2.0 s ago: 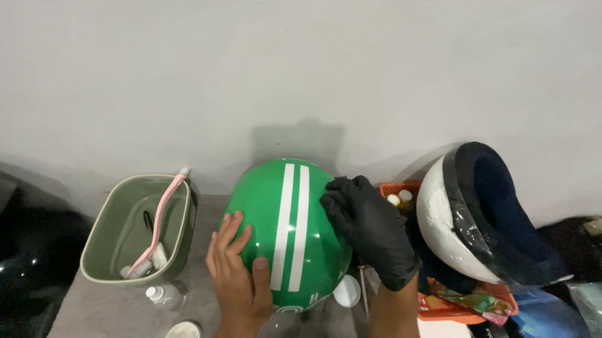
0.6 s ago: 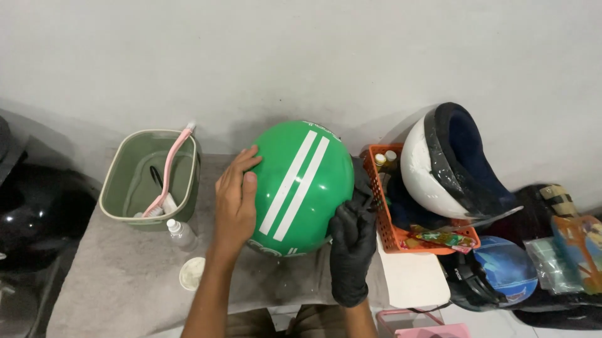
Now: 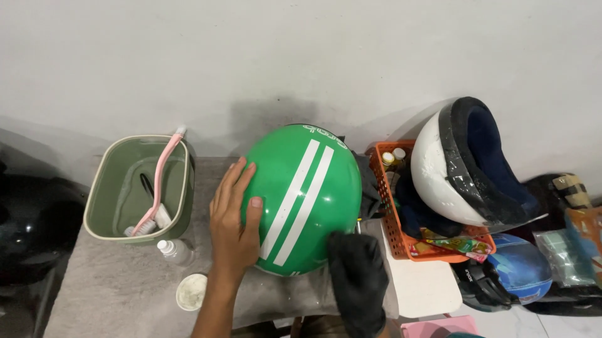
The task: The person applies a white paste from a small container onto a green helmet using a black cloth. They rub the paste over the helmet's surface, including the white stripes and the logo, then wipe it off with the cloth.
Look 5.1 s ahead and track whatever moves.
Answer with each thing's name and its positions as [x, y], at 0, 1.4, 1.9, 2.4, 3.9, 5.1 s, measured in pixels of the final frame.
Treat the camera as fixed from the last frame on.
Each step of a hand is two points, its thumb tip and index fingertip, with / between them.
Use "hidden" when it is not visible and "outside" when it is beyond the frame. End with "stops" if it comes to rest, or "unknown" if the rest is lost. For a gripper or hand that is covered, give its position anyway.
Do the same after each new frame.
green helmet with white stripes: [297, 200] [299, 189] [297, 190] [298, 186] [294, 185] [292, 186]
small black polishing cloth: [338, 240] [329, 214] [341, 211] [302, 244] [318, 176] [328, 170]
left hand: [254, 200]/[253, 168] [260, 170]/[257, 145] [259, 173]/[257, 147] [259, 169]/[257, 144] [262, 159]/[257, 138] [261, 158]/[257, 137]
right hand: [334, 244]/[338, 232] [327, 221]/[330, 209] [342, 225]/[340, 211] [303, 249]/[310, 238] [311, 185]/[320, 189] [320, 174]/[331, 179]

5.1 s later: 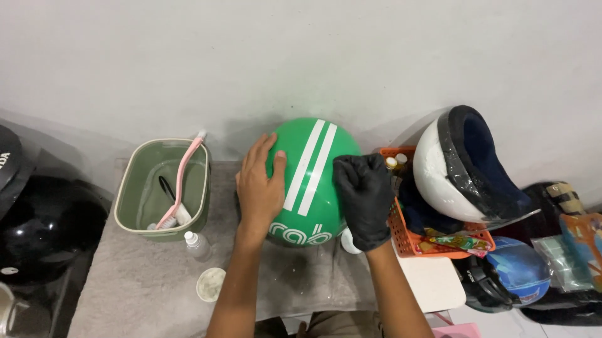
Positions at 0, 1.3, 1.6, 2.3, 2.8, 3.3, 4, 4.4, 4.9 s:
small white paste container: [212, 284] [212, 284] [212, 284] [212, 284] [212, 284] [212, 285] [285, 230] [319, 219] [323, 221]
small black polishing cloth: [341, 165] [337, 162] [343, 171] [338, 156] [336, 192] [336, 194] [358, 209] [338, 221] [335, 215]
left hand: [282, 154]/[277, 136] [281, 154]/[276, 136] [281, 154]/[275, 137] [280, 155]/[276, 137] [267, 199]/[269, 190] [241, 282]/[188, 274] [308, 238]/[277, 207] [330, 224]/[315, 199] [329, 224]/[313, 202]
right hand: [335, 169]/[343, 174] [330, 167]/[336, 159] [340, 180]/[343, 166] [340, 167]/[338, 155] [334, 201]/[331, 191] [333, 203]/[331, 191] [352, 219]/[352, 208] [342, 235]/[336, 218] [339, 226]/[333, 214]

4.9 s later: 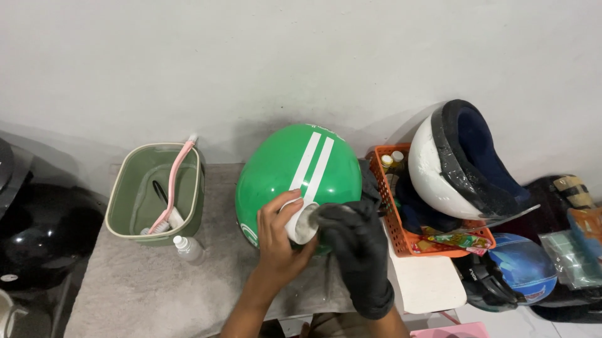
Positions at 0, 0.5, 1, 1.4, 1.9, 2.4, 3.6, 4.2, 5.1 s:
small white paste container: [302, 223] [307, 214] [299, 208] [299, 208] [255, 261] [244, 256] stops
small black polishing cloth: [324, 215] [326, 216] [313, 212] [343, 201] [343, 200] [343, 197] [355, 197] [356, 177] [352, 206]
left hand: [318, 224]/[300, 203] [321, 223]/[299, 196] [321, 222]/[304, 197] [322, 220]/[298, 193] [273, 278]/[240, 254] [288, 276]/[234, 239] [314, 244]/[243, 190] stops
right hand: [328, 226]/[321, 214] [330, 226]/[321, 216] [315, 225]/[312, 206] [342, 205]/[334, 202] [362, 197]/[353, 203] [358, 196]/[349, 194] [353, 198]/[359, 188] [354, 184]/[358, 174] [347, 208]/[347, 207]

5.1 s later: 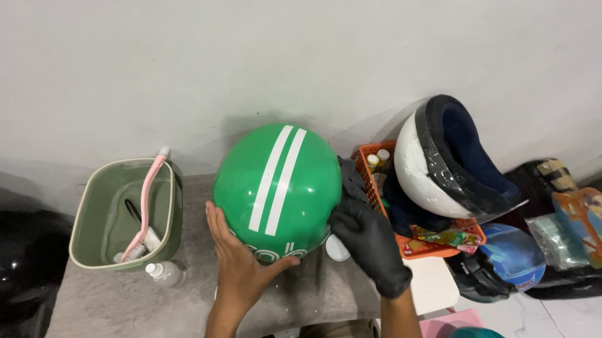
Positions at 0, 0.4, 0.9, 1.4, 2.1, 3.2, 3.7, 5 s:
small black polishing cloth: [337, 215] [335, 191] [335, 196] [337, 200] [334, 208] [332, 207] [331, 169] [327, 161]
right hand: [331, 218]/[332, 216] [334, 192]/[334, 181] [333, 198]/[339, 184] [335, 203]/[338, 192] [334, 208]/[334, 199] [328, 210]/[332, 198] [327, 174]/[327, 169] [322, 164]/[320, 163]

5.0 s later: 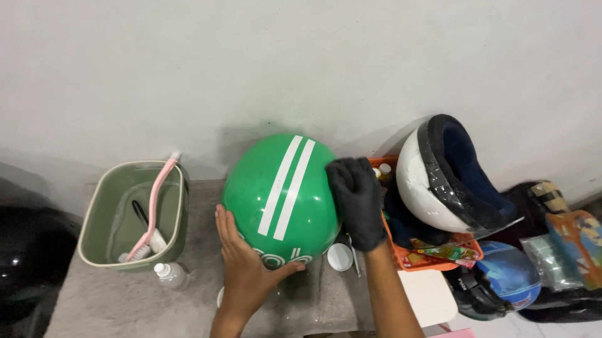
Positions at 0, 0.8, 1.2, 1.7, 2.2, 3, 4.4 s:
small black polishing cloth: [334, 169] [313, 199] [320, 176] [288, 231] [275, 226] [298, 232] [341, 221]
right hand: [329, 172]/[327, 171] [310, 199]/[308, 196] [313, 183]/[312, 181] [287, 230]/[291, 222] [270, 223]/[281, 221] [297, 232]/[298, 225] [338, 223]/[338, 220]

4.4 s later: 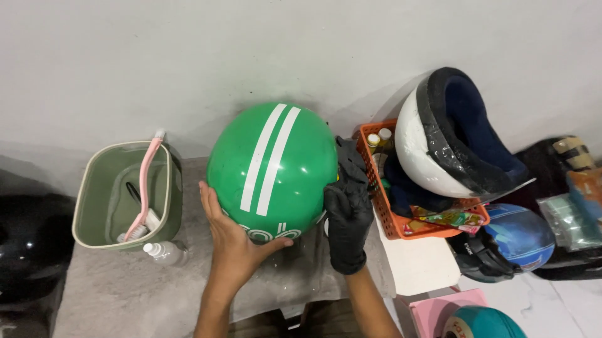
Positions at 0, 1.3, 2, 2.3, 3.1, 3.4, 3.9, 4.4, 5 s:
small black polishing cloth: [331, 193] [282, 213] [284, 205] [287, 202] [293, 218] [282, 180] [288, 217] [294, 189] [302, 218]
right hand: [328, 195]/[328, 192] [279, 213]/[281, 208] [282, 201]/[282, 204] [284, 202]/[283, 202] [291, 225]/[287, 216] [274, 179]/[288, 178] [286, 217]/[288, 216] [290, 187]/[294, 190] [302, 214]/[297, 215]

